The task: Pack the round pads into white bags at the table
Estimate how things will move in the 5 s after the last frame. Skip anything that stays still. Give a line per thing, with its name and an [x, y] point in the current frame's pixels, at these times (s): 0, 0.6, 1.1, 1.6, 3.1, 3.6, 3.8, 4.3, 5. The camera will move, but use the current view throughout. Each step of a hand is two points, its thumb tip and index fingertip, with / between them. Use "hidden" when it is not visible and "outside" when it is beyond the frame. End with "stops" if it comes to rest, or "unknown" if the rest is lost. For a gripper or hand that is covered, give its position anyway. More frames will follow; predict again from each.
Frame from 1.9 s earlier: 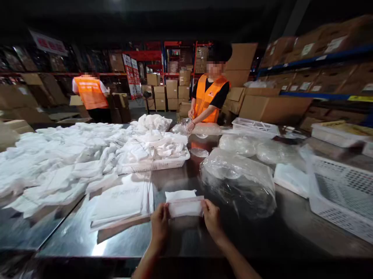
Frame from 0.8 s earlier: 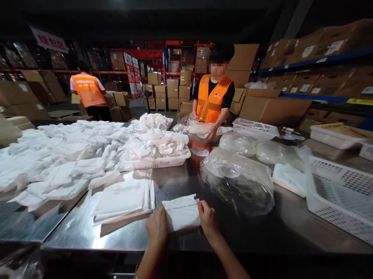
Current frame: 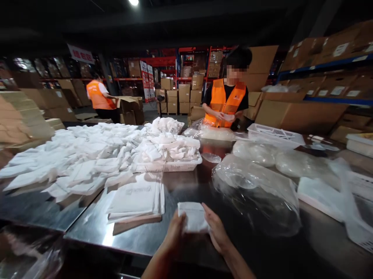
white bag: [135, 198] [135, 198] [138, 196] [165, 198] [224, 232] [210, 222] [205, 217] [208, 219] [211, 211]
translucent round pad: hidden hidden hidden hidden hidden hidden [246, 182] [244, 187] [215, 257]
right hand: [205, 210]/[198, 205] [233, 204]/[228, 202] [202, 201]/[197, 196] [235, 190]/[235, 182] [215, 184]/[214, 180] [242, 181]/[241, 178] [240, 182]/[235, 179] [244, 183]/[241, 184] [223, 278]/[214, 276]

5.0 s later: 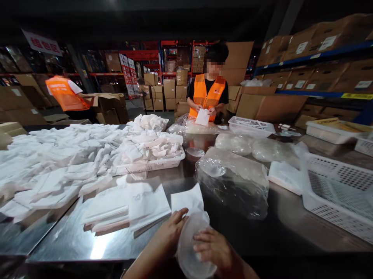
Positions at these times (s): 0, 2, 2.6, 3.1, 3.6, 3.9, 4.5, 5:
white bag: [188, 205] [187, 203] [188, 204] [189, 212] [191, 211] [188, 224] [186, 213] [190, 216]
left hand: [182, 228]/[193, 224] [176, 221]/[172, 228] [178, 222]/[170, 219] [177, 229]/[171, 231] [174, 223]/[191, 214] [173, 238]/[190, 227] [177, 210]/[186, 208] [179, 235]/[189, 214]

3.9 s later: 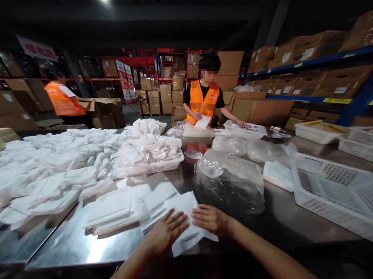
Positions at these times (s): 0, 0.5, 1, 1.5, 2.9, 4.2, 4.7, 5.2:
white bag: [189, 222] [187, 210] [191, 216] [192, 212] [189, 223] hidden hidden hidden
white bag: [156, 199] [156, 199] [156, 199] [156, 199] [156, 199] [156, 199] [171, 198] [181, 198]
translucent round pad: hidden hidden hidden hidden [211, 170] [211, 170] [211, 173] [187, 221]
left hand: [175, 237]/[192, 225] [179, 208]/[187, 206] [181, 234]/[190, 214] [181, 226]/[188, 225] unknown
right hand: [203, 230]/[191, 225] [208, 202]/[191, 206] [206, 229]/[196, 233] [213, 223]/[201, 225] [204, 210]/[205, 217] [210, 174]/[209, 175] [210, 177]/[208, 178] [200, 227]/[197, 227]

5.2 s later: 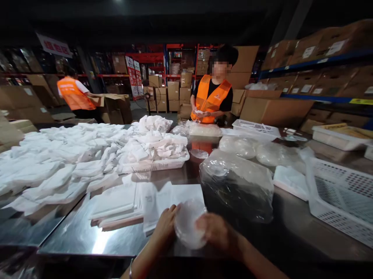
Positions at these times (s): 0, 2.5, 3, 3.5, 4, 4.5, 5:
white bag: [185, 200] [191, 209] [193, 213] [195, 218] [189, 222] [189, 196] [192, 209]
right hand: [203, 230]/[200, 230] [183, 231]/[178, 235] [267, 238]/[256, 240] [260, 246]/[258, 231] [208, 218]/[196, 213] [206, 203]/[200, 206] [209, 222]/[199, 216]

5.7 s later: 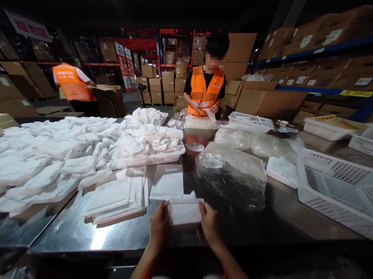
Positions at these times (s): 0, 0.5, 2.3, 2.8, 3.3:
white bag: [167, 182] [167, 182] [172, 180] [179, 192] [176, 191]
translucent round pad: [213, 161] [213, 161] [205, 162] [200, 191] [194, 218]
left hand: [167, 204]/[170, 206] [166, 204]/[167, 200] [167, 192]/[167, 191] [173, 209]/[171, 210] [171, 208]/[172, 208]
right hand: [201, 202]/[198, 212] [199, 203]/[198, 211] [200, 164]/[201, 161] [209, 198]/[199, 195] [202, 227]/[192, 227]

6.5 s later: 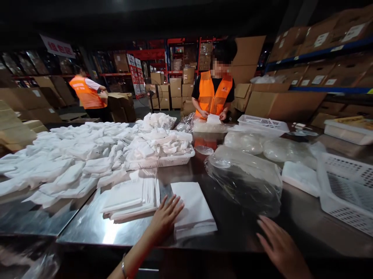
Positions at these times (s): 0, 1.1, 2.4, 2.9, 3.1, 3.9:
white bag: [192, 208] [197, 200] [195, 216] [196, 220] [195, 220] [190, 212]
left hand: [171, 215]/[182, 205] [178, 197]/[180, 201] [194, 215]/[204, 209] [203, 216]/[211, 205] [196, 215]/[206, 204] [180, 216]/[192, 213]

